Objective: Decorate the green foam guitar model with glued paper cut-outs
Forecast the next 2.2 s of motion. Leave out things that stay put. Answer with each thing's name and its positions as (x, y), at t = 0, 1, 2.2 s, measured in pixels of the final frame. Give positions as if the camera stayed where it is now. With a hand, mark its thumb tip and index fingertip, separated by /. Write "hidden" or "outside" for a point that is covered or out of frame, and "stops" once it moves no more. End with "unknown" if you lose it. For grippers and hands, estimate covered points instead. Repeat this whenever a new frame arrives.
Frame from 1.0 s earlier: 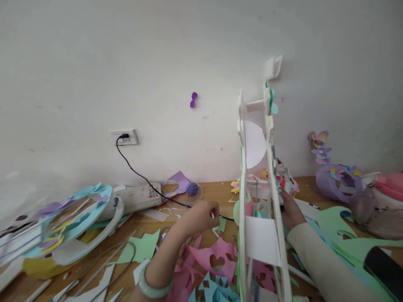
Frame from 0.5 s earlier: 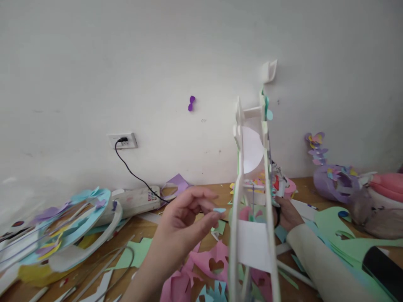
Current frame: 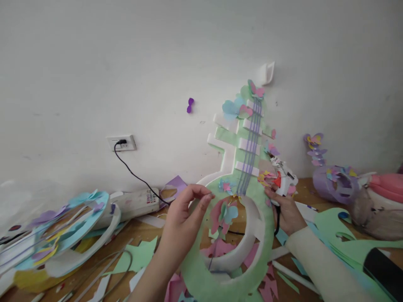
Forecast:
green foam guitar model: (238, 195) (224, 175) (226, 175)
white hot glue gun: (284, 177) (300, 168) (275, 172)
left hand: (208, 196)/(209, 198) (193, 183)/(191, 188) (202, 183)/(201, 185)
right hand: (264, 190)/(269, 188) (272, 177)/(275, 192) (262, 184)/(267, 192)

